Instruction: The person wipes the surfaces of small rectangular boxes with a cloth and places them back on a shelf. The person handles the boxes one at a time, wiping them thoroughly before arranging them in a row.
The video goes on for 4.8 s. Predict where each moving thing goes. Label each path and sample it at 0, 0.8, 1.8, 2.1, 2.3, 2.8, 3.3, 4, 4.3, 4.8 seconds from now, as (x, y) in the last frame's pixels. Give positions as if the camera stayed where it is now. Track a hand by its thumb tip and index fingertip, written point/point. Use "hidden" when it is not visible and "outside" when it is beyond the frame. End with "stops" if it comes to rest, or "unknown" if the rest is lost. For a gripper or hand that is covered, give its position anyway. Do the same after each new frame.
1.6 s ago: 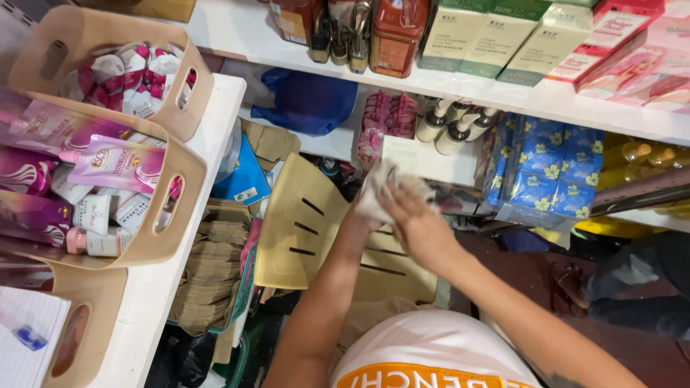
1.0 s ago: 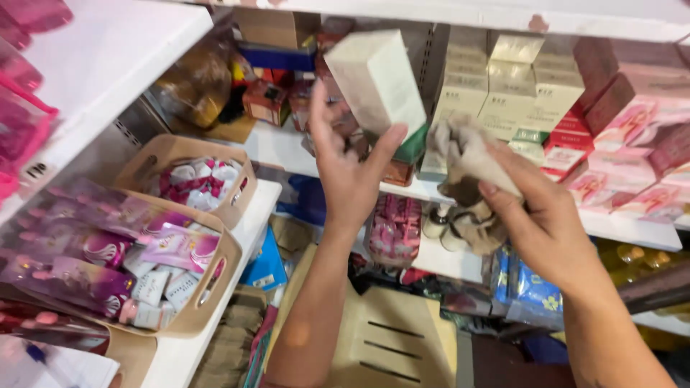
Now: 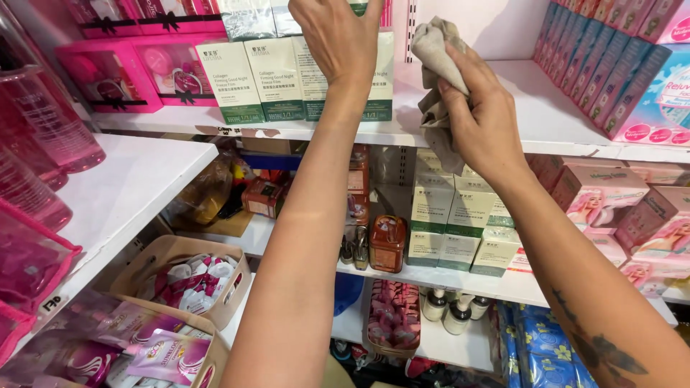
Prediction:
beige cloth: (440, 92) (516, 105) (485, 276) (488, 288) (447, 312) outside (415, 356) (446, 358) (404, 381) (441, 364)
cream and green box: (431, 203) (431, 203) (438, 210) (428, 279) (429, 334) (406, 376) outside (408, 387) outside outside
right hand: (447, 84)/(449, 44) (535, 86)/(527, 67) (492, 279)/(497, 256) (495, 283)/(494, 260) (445, 307)/(443, 276) outside outside/(407, 359) (448, 356)/(439, 344) outside/(400, 381) (432, 363)/(427, 348)

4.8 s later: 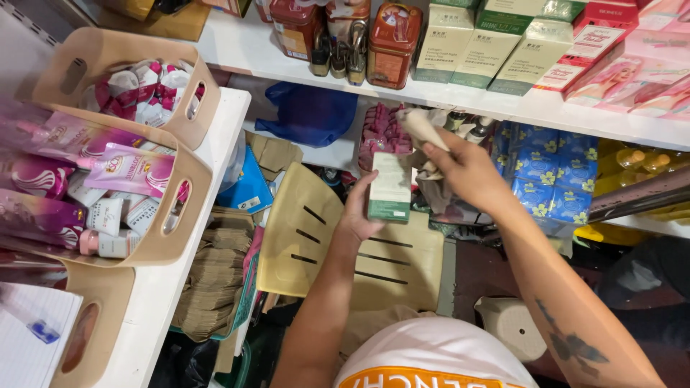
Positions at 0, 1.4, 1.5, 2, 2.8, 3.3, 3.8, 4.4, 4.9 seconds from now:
beige cloth: (429, 156) outside outside outside (568, 50) (413, 109) (402, 207) (395, 206) (412, 154)
cream and green box: (390, 188) hidden outside outside outside hidden hidden hidden hidden
cream and green box: (509, 13) (509, 13) (509, 13) (509, 13) outside (412, 155) (396, 169) (405, 176) (406, 189)
right hand: (420, 154)/(415, 142) outside outside outside (582, 53)/(590, 27) (413, 136)/(408, 101) (410, 217)/(395, 189) (403, 231)/(393, 205) (406, 193)/(401, 163)

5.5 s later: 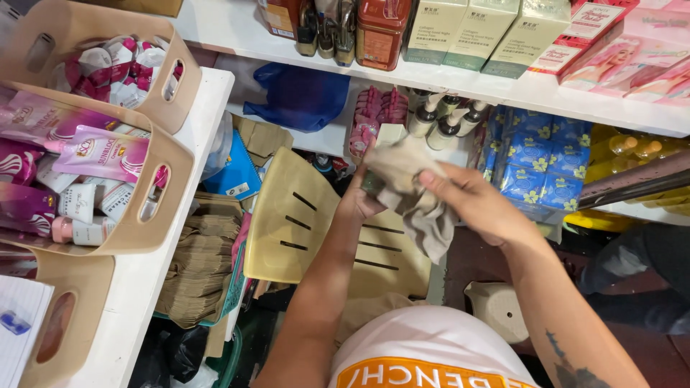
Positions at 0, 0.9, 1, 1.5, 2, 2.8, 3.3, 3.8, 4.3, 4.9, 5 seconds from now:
beige cloth: (415, 192) (414, 123) (413, 131) (396, 177) (408, 140) (392, 163) (439, 116) (444, 117) (424, 170) (432, 148) (468, 121)
cream and green box: (386, 151) (408, 172) (409, 170) (412, 148) (403, 174) (395, 132) (424, 151) (431, 147) (432, 140) (436, 131) (437, 137)
left hand: (370, 147)/(404, 154) (396, 146)/(421, 148) (398, 145)/(423, 147) (393, 148)/(414, 152) (396, 151)/(417, 150) (377, 134)/(406, 136) (409, 129)/(434, 135) (415, 130)/(440, 139) (416, 137)/(438, 145) (419, 135)/(440, 140) (419, 128)/(443, 133)
right hand: (424, 178)/(408, 172) (414, 151)/(414, 124) (410, 163)/(408, 134) (406, 199)/(401, 176) (407, 181)/(402, 144) (412, 193)/(397, 159) (439, 148)/(438, 115) (446, 145)/(445, 112) (430, 190)/(420, 172) (446, 171)/(437, 144) (477, 145)/(477, 114)

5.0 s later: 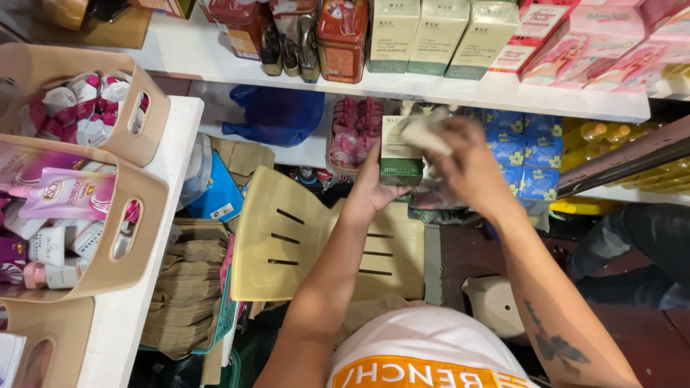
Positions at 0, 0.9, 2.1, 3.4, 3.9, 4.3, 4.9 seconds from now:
beige cloth: (427, 135) (496, 73) (484, 64) stops
cream and green box: (401, 150) (445, 119) hidden outside outside outside outside
left hand: (385, 141)/(409, 144) (419, 103)/(453, 113) outside outside outside outside outside
right hand: (438, 157)/(434, 127) (482, 95)/(502, 78) unknown

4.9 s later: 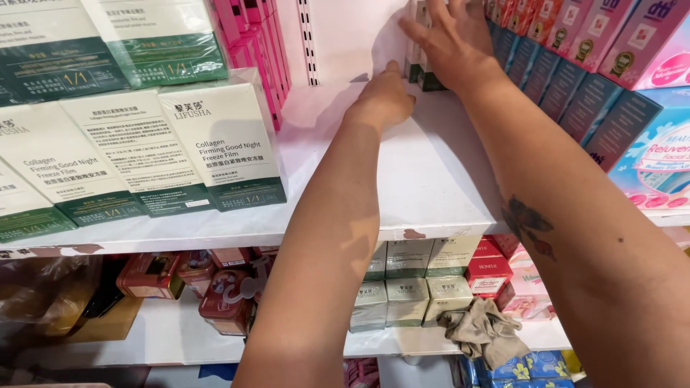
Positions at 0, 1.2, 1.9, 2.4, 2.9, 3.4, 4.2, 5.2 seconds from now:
cream and green box: (162, 34) (162, 34) (162, 34) (162, 34) (162, 34) outside outside outside
cream and green box: (429, 54) (426, 42) (462, 25) stops
left hand: (409, 101)/(392, 66) (407, 105)/(394, 71) (402, 93)/(372, 50) (407, 92)/(388, 37) (73, 9)/outside outside (58, 9)/outside outside
right hand: (435, 39)/(412, 21) (425, 67)/(414, 44) (410, 94)/(410, 50) (410, 96)/(408, 37) (235, 19)/outside outside outside outside

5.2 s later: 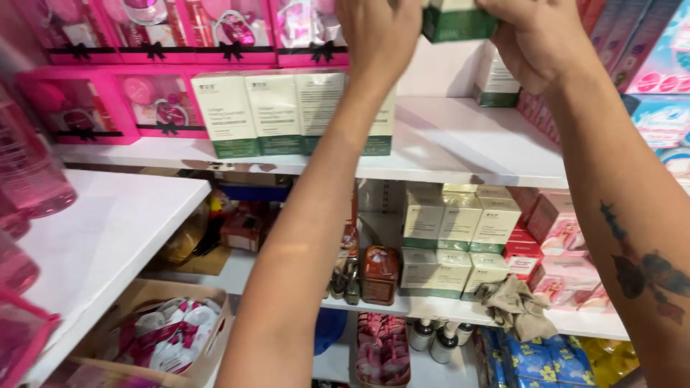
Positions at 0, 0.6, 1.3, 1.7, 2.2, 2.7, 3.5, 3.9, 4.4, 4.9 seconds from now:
cream and green box: (458, 17) (522, 50) (507, 81) (516, 73) hidden hidden hidden hidden hidden hidden
cream and green box: hidden (489, 19) (472, 63) (487, 88) (493, 82) (479, 79) (470, 73) (467, 76) (466, 83) (468, 77)
cream and green box: hidden (472, 1) (450, 52) (465, 61) (473, 75) (460, 72) (447, 67) (446, 72) (442, 92) hidden
cream and green box: (379, 119) (379, 119) (379, 119) (379, 119) (379, 119) (433, 89) (421, 73) (422, 76) (405, 77) (402, 78)
left hand: outside (473, 48)/outside (465, 93)/(429, 55) (482, 103)/(451, 70) (444, 108)/(425, 65) (427, 94)/(405, 58) (418, 83)/(392, 49) (418, 85)/(396, 52) (404, 93)/(373, 54) (399, 95)/(373, 50)
right hand: outside (502, 72)/(507, 43) (490, 97)/(500, 66) (513, 69)/(521, 57) (471, 117)/(499, 36) (471, 113)/(473, 43) (460, 101)/(464, 38) (459, 102)/(452, 40) (434, 59)/(427, 44) (439, 83)/(439, 73)

